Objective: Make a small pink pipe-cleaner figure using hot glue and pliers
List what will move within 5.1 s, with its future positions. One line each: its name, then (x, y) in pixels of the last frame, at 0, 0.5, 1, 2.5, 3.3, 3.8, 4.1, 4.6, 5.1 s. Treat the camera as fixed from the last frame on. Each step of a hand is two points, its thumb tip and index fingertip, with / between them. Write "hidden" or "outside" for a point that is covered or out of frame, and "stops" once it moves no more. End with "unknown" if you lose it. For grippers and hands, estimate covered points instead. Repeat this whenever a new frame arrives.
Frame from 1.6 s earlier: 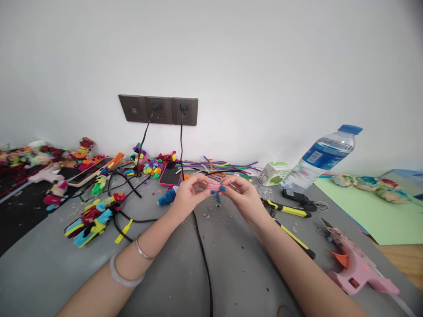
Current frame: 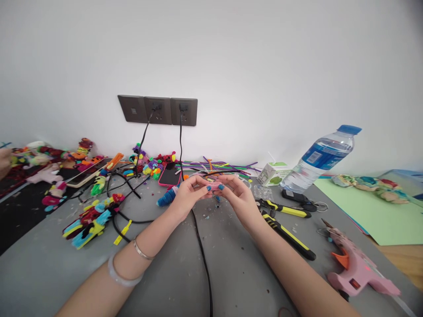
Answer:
right hand: (219, 184)/(219, 180) (222, 183)/(220, 182) (219, 187)/(218, 186) (217, 187)/(217, 184) (219, 191)/(217, 188) (220, 193)/(220, 194) (220, 194)/(217, 193) (219, 196)/(221, 200) (218, 192)/(218, 187)

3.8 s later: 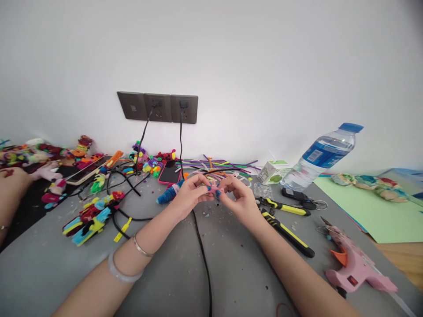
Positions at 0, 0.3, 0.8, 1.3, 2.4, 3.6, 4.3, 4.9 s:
right hand: (220, 191)/(221, 192) (221, 192)/(217, 191) (219, 194)/(221, 198) (218, 190)/(218, 184) (217, 190)/(216, 186) (218, 188)/(215, 185) (220, 186)/(218, 182) (219, 187)/(222, 189)

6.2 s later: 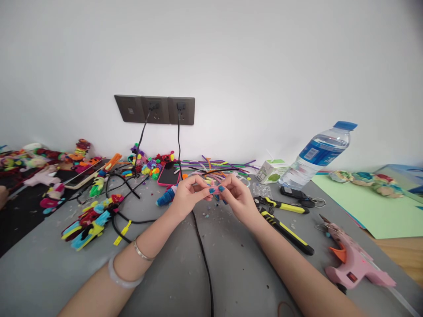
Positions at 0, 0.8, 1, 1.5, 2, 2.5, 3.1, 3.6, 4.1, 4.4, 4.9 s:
small pink pipe-cleaner figure: (215, 189) (214, 188) (215, 183) (214, 186) (214, 185) (210, 181) (211, 187) (205, 184) (203, 180) stops
yellow and black pliers: (276, 213) (276, 213) (276, 213) (276, 213) (276, 213) (276, 213) (268, 213) (302, 198) (230, 190) (235, 193) (226, 195)
left hand: (216, 189)/(206, 191) (214, 185)/(204, 187) (215, 191)/(207, 181) (214, 190)/(214, 184) (215, 190)/(215, 183) (213, 186)/(213, 181) (214, 196)/(217, 185) (213, 193)/(213, 186) (208, 184)/(208, 186) (204, 183)/(202, 188) (201, 186)/(204, 188)
right hand: (220, 186)/(223, 192) (218, 187)/(219, 191) (221, 183)/(217, 182) (212, 191)/(210, 190) (210, 191)/(217, 192) (247, 191)/(249, 189) (276, 221)/(275, 208) (311, 208)/(304, 191) (238, 199)/(236, 186) (240, 202)/(238, 190) (233, 205)/(231, 193)

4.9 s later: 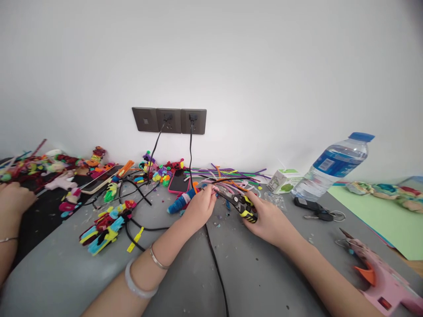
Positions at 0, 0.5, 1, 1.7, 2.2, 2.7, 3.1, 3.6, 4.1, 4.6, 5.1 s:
yellow and black pliers: (243, 205) (243, 205) (242, 207) (240, 211) (238, 211) (237, 211) (240, 211) (256, 200) (246, 206) (247, 204) (243, 210)
left hand: (213, 194)/(216, 196) (212, 194)/(215, 197) (212, 194)/(214, 194) (212, 194)/(213, 196) (211, 193)/(213, 190) (210, 194)/(212, 194) (211, 194)/(212, 192) (214, 194)/(216, 196) (214, 192)/(216, 188) (217, 197)/(216, 200) (223, 203)/(219, 194)
right hand: (246, 215)/(242, 203) (245, 215)/(243, 208) (245, 218)/(241, 206) (242, 220)/(241, 212) (241, 217)/(240, 208) (239, 217)/(238, 205) (240, 216)/(236, 205) (246, 209)/(245, 198) (245, 214)/(241, 199) (245, 213)/(241, 196) (244, 217)/(237, 201)

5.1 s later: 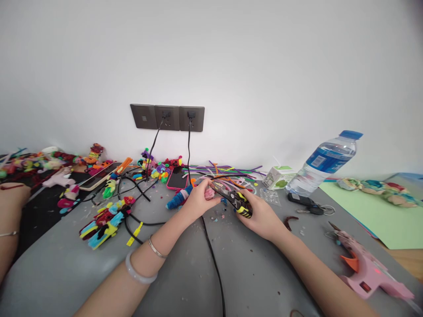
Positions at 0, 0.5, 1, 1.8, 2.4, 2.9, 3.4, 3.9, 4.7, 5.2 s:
small pink pipe-cleaner figure: (210, 193) (209, 194) (210, 194) (210, 185) (213, 185) (215, 187) (213, 188) stops
left hand: (220, 198)/(217, 190) (217, 201)/(214, 190) (217, 200)/(214, 190) (211, 191)/(216, 186) (217, 186)/(216, 192) (216, 193)/(219, 188) stops
right hand: (240, 212)/(234, 196) (240, 213)/(234, 201) (241, 212)/(236, 202) (243, 207)/(240, 193) (243, 206)/(240, 193) (242, 206)/(239, 193) (242, 207)/(238, 190) (242, 207)/(238, 195) (245, 205)/(242, 193) (241, 208)/(237, 193)

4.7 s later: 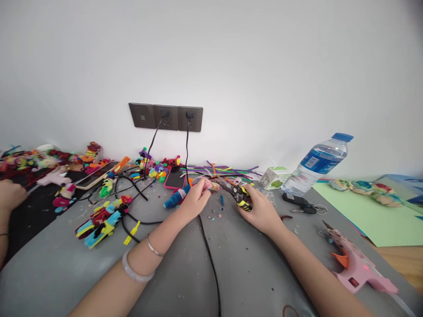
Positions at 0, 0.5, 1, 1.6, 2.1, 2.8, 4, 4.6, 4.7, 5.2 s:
small pink pipe-cleaner figure: (208, 184) (209, 185) (208, 186) (204, 185) (204, 184) (202, 190) (207, 189) (211, 189) (210, 189) (214, 195)
yellow and black pliers: (240, 196) (237, 199) (237, 200) (244, 195) (256, 215) (268, 210) stops
pink pipe cleaner: hidden hidden hidden hidden (233, 188) (233, 188) (221, 181) (225, 175) (225, 173) (234, 179)
left hand: (209, 190)/(210, 192) (212, 190)/(210, 196) (209, 190)/(211, 193) (204, 191)/(207, 187) (203, 189)/(209, 188) (207, 190)/(218, 184) (208, 193)/(217, 189) (214, 194)/(219, 190) (212, 195)/(218, 191) (219, 199)/(220, 202)
right hand: (241, 205)/(238, 193) (237, 207)/(233, 193) (239, 208)/(235, 197) (242, 204)/(247, 196) (257, 222)/(252, 207) (227, 205)/(223, 203) (226, 184)/(227, 187) (236, 164)/(237, 169) (237, 164)/(239, 167) (251, 158)/(243, 164)

